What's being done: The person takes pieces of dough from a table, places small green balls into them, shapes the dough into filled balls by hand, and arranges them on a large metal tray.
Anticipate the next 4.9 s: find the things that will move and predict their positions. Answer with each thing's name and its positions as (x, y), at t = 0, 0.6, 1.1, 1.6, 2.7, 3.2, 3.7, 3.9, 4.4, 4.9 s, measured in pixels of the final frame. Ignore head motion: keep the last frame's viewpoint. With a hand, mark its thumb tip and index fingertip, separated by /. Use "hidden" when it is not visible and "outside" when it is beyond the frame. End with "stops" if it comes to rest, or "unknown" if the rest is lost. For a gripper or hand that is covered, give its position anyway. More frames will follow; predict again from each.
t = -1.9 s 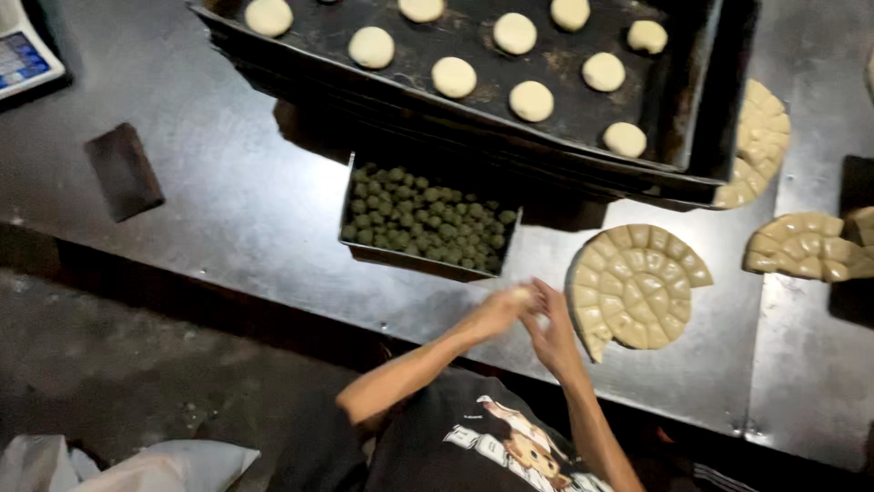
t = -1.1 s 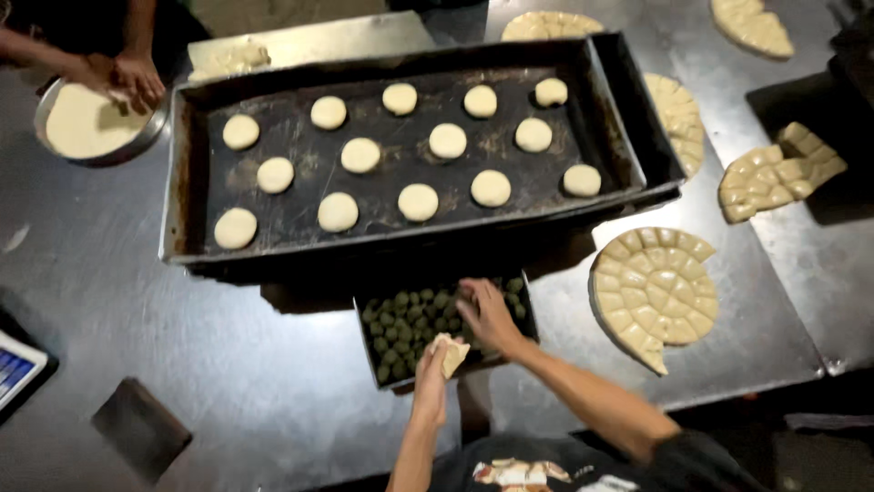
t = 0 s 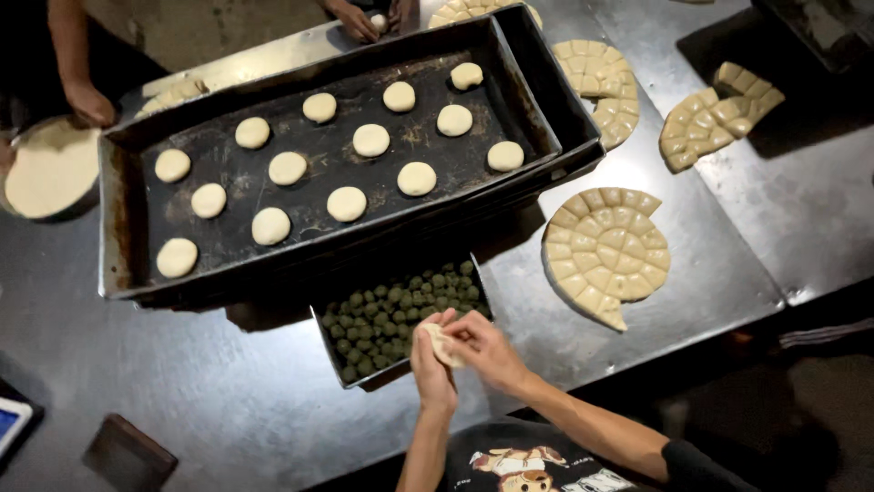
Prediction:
pale dough piece: (442, 343) (437, 325) (363, 308) (363, 303) (445, 295) (444, 298) (416, 318) (444, 323) (512, 337) hidden
left hand: (418, 328)/(436, 309) (403, 315)/(428, 303) (323, 297)/(345, 285) (327, 293)/(343, 281) (407, 281)/(436, 268) (431, 305)/(410, 269) (399, 307)/(409, 303) (429, 314)/(427, 310) (412, 291)/(392, 268) (347, 297)/(344, 289)
right hand: (446, 354)/(446, 332) (422, 254)/(423, 264) (444, 87)/(442, 61) (432, 60)/(434, 53) (436, 299)/(436, 274) (430, 295)/(429, 282) (409, 317)/(407, 301) (425, 317)/(418, 293) (502, 328)/(500, 314) (479, 299)/(478, 273)

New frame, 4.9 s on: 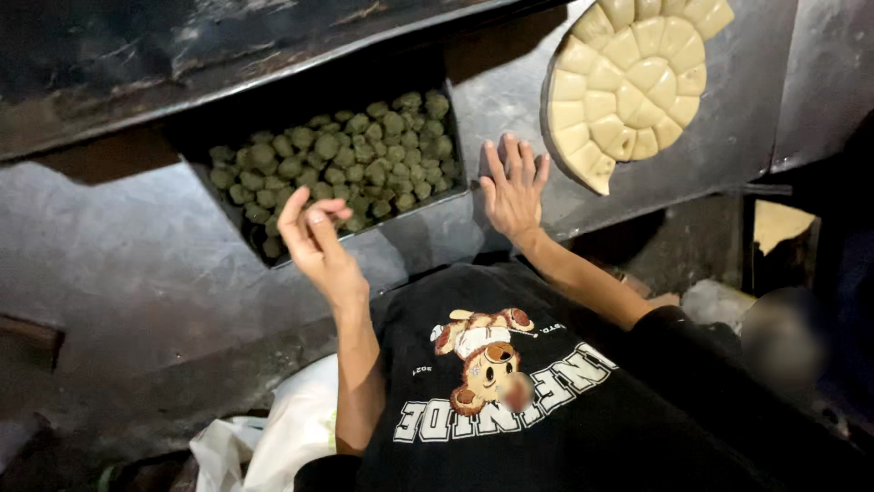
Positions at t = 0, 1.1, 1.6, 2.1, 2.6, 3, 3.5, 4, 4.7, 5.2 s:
pale dough piece: hidden (611, 7) outside stops
pale dough piece: (597, 176) (597, 176) (597, 176) (597, 159) (654, 202) (535, 178) (364, 233) (353, 169) (433, 150) (532, 178)
left hand: (315, 209)/(306, 190) (359, 208)/(367, 191) (375, 195)/(382, 179) (552, 200)/(551, 182) (594, 188)/(604, 154) (541, 186)/(541, 177) (347, 226)/(346, 202) (339, 160)/(360, 141) (413, 164)/(371, 111) (503, 146)/(519, 150)
right hand: (484, 178)/(490, 143) (651, 41)/outside (437, 256)/(432, 240) (591, 156)/(611, 158) (641, 202)/(650, 187) (550, 182)/(549, 160) (353, 119)/(357, 85) (359, 203)/(338, 153) (441, 161)/(447, 123) (546, 212)/(555, 190)

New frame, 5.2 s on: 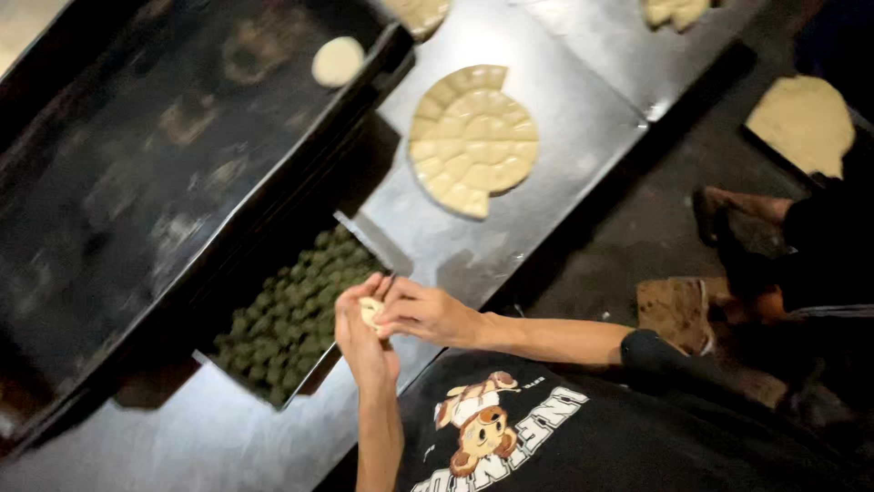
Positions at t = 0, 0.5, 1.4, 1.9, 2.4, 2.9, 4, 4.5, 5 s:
pale dough piece: (371, 312) (431, 301) (416, 316) (412, 310) (408, 305) (395, 291) (146, 152) stops
pale dough piece: (474, 206) (474, 206) (474, 206) (474, 206) (474, 206) (474, 206) (470, 204) (393, 284) (292, 401)
left hand: (343, 301)/(366, 291) (431, 295)/(413, 269) (393, 355)/(318, 335) (270, 344)/(259, 327) (267, 335)/(268, 317) (291, 344)/(296, 326) (375, 307)/(380, 293) (395, 272)/(358, 255) (288, 391)/(296, 372)
right hand: (384, 335)/(378, 318) (420, 295)/(419, 285) (425, 304)/(419, 296) (404, 266)/(389, 241) (398, 264)/(384, 238) (411, 276)/(401, 256) (458, 202)/(475, 207) (408, 286)/(395, 280) (284, 271)/(279, 259)

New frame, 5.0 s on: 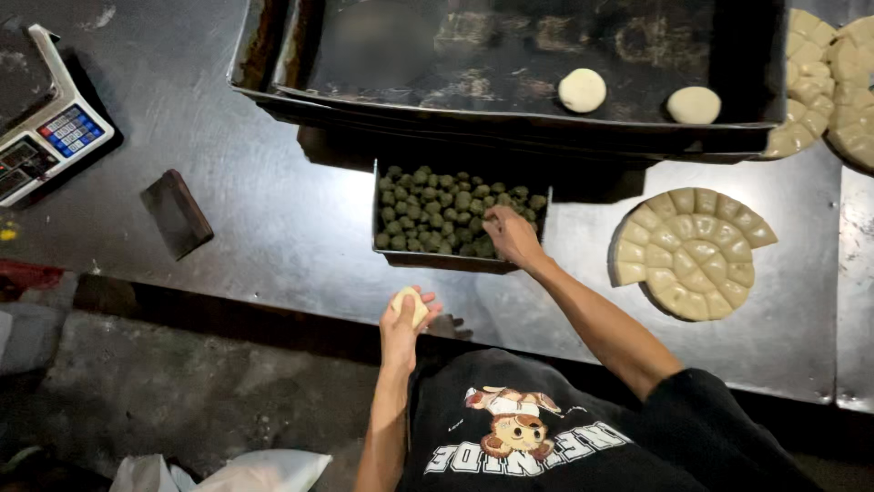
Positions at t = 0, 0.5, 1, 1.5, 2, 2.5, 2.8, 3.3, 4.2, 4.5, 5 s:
pale dough piece: (408, 306) (446, 259) (476, 248) (515, 265) (540, 297) (533, 313) (541, 338) (548, 327) (544, 323) (560, 306) (651, 49)
left hand: (409, 296)/(419, 290) (432, 243)/(455, 241) (471, 241)/(487, 234) (503, 253)/(522, 241) (520, 281)/(558, 276) (528, 286)/(534, 298) (558, 325)/(565, 299) (445, 242)/(426, 215) (457, 221)/(465, 216) (454, 225)/(464, 219) (451, 231)/(461, 227)
right hand: (485, 226)/(489, 215) (470, 229)/(478, 211) (475, 254)/(487, 253) (517, 260)/(522, 258) (546, 297)/(551, 277) (540, 305)/(540, 291) (546, 322)/(536, 297) (552, 307)/(558, 293) (540, 289)/(560, 270) (559, 305)/(568, 298) (642, 67)/(654, 30)

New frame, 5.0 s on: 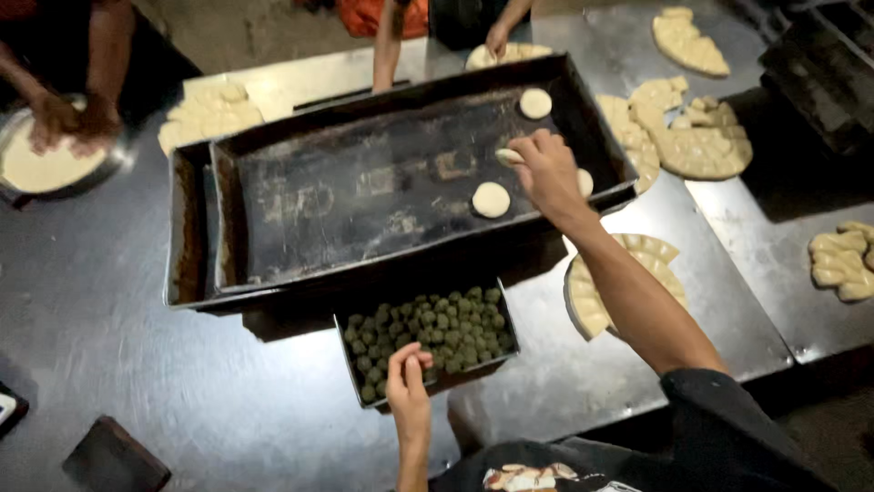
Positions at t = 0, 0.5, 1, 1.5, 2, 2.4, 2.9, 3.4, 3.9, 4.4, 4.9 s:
pale dough piece: (594, 325) (594, 325) (592, 327) (533, 393) (412, 395) (426, 369) (466, 366) (495, 367) (512, 375) (486, 387) (532, 404)
small green ball: hidden hidden hidden hidden (441, 316) (428, 364) (477, 363) hidden hidden hidden hidden
left hand: (411, 357)/(418, 348) (413, 359)/(420, 353) (506, 363)/(512, 358) (517, 384)/(516, 369) (407, 388)/(414, 380) (414, 360)/(431, 353) (467, 379)/(465, 344) (465, 350)/(482, 334) (526, 380)/(510, 343) (457, 371)/(477, 370) (529, 385)/(526, 353)
right hand: (509, 172)/(506, 146) (559, 366)/(552, 363) (573, 323)/(588, 333) (527, 392)/(532, 388) (435, 328)/(445, 312) (430, 386)/(425, 352) (465, 372)/(462, 344) (509, 377)/(508, 357) (510, 369)/(510, 359) (507, 398)/(499, 384) (528, 388)/(511, 387)

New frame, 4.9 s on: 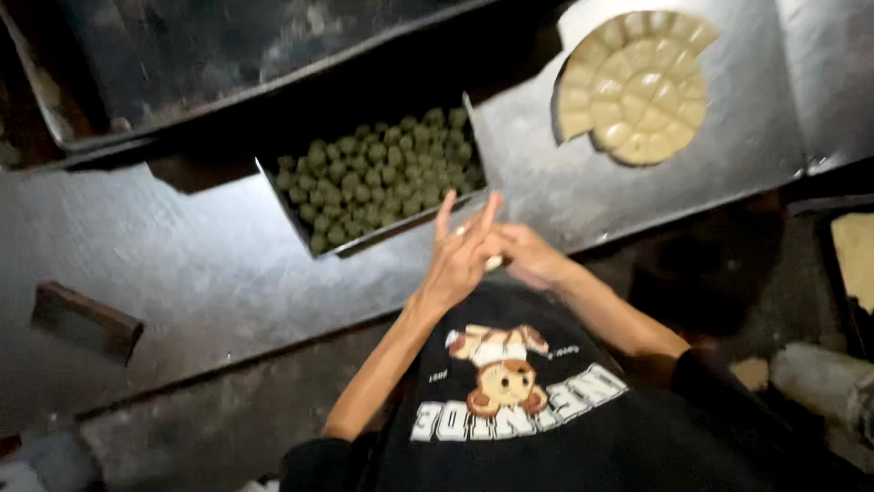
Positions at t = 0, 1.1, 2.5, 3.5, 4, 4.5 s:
pale dough piece: (493, 260) (504, 256) outside stops
pale dough piece: (574, 124) (574, 124) (574, 124) (486, 262) (378, 260) (365, 221)
small green ball: hidden hidden hidden hidden (397, 143) (381, 222)
left hand: (489, 241)/(486, 205) (325, 203)/(321, 187) (358, 236)/(366, 223) (455, 256)/(477, 251) (385, 260)/(376, 237) (368, 214)/(381, 198)
right hand: (492, 241)/(475, 239) (489, 203)/(496, 172) (518, 275)/(512, 262) (510, 263)/(497, 253) (407, 157)/(392, 132) (370, 245)/(357, 208)

